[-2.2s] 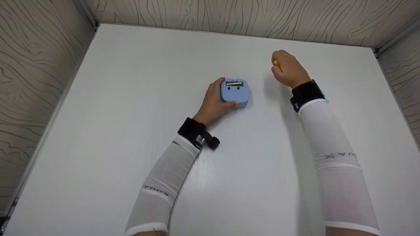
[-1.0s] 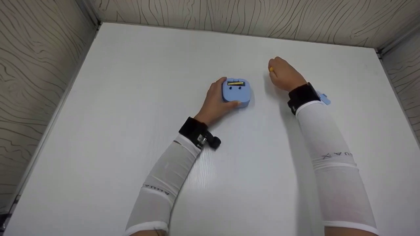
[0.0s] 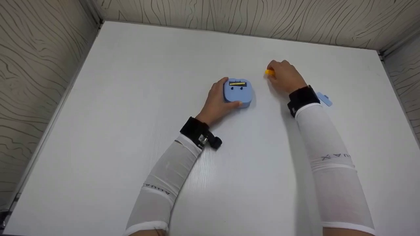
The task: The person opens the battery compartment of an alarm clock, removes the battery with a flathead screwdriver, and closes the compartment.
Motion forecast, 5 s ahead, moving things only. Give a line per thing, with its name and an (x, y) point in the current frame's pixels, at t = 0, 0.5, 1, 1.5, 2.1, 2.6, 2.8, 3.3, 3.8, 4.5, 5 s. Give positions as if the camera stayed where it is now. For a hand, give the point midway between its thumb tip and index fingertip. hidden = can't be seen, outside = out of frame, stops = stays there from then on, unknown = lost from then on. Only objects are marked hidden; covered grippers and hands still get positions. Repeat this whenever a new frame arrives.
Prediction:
yellow-handled screwdriver: (271, 73) (271, 73) (270, 75) (270, 75) (269, 75) (270, 75) (280, 75) stops
right hand: (273, 79) (273, 80) (272, 80) (273, 81) (272, 80) (272, 79) (273, 79) (268, 81) (255, 88) (253, 98) (250, 97)

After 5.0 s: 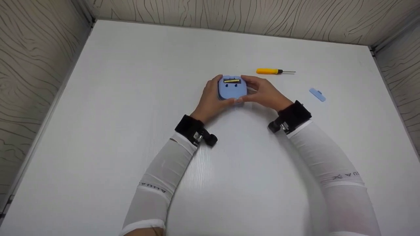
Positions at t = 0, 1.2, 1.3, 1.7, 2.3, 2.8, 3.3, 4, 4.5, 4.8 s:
right hand: (245, 94) (246, 94) (246, 94) (251, 91) (251, 92) (243, 88) (234, 90) (233, 90) (233, 86) (232, 85)

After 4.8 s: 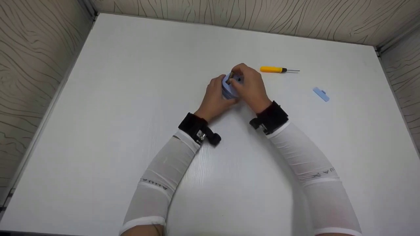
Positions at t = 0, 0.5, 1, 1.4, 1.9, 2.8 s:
black and gold battery: (230, 77) (229, 77) (229, 77) (230, 75) (235, 71) (247, 68)
right hand: (236, 82) (235, 80) (233, 81) (235, 80) (239, 77) (252, 74)

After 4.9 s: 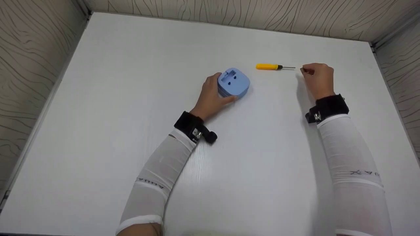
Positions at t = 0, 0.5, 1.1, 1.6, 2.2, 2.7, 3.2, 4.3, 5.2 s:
black and gold battery: (302, 70) (309, 74) (315, 78) (320, 82) (319, 82) (320, 82) (323, 85) stops
right hand: (307, 74) (315, 77) (322, 82) (325, 84) (325, 86) (326, 86) (326, 84) (292, 82) (266, 85)

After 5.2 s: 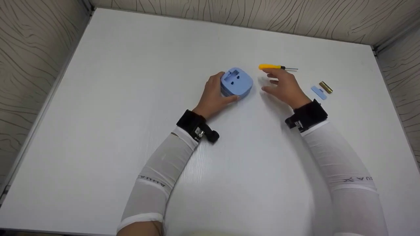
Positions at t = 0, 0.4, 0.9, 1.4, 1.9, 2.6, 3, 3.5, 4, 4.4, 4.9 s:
right hand: (268, 86) (260, 86) (251, 88) (250, 90) (250, 91) (248, 94) (246, 97) (248, 97) (252, 96) (262, 99) (286, 95)

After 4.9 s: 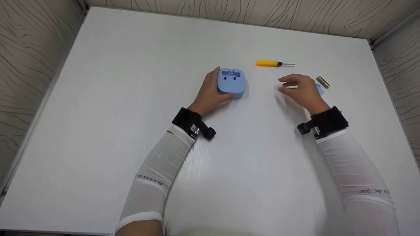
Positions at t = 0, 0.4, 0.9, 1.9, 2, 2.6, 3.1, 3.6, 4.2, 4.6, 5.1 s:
blue battery cover: (320, 88) (320, 88) (320, 88) (313, 84) (313, 84) (312, 85) (312, 85) (312, 85) (311, 85) (308, 83) (303, 81)
right hand: (284, 91) (302, 88) (315, 89) (318, 90) (318, 90) (318, 91) (318, 91) (318, 91) (320, 90) (317, 87) (310, 84)

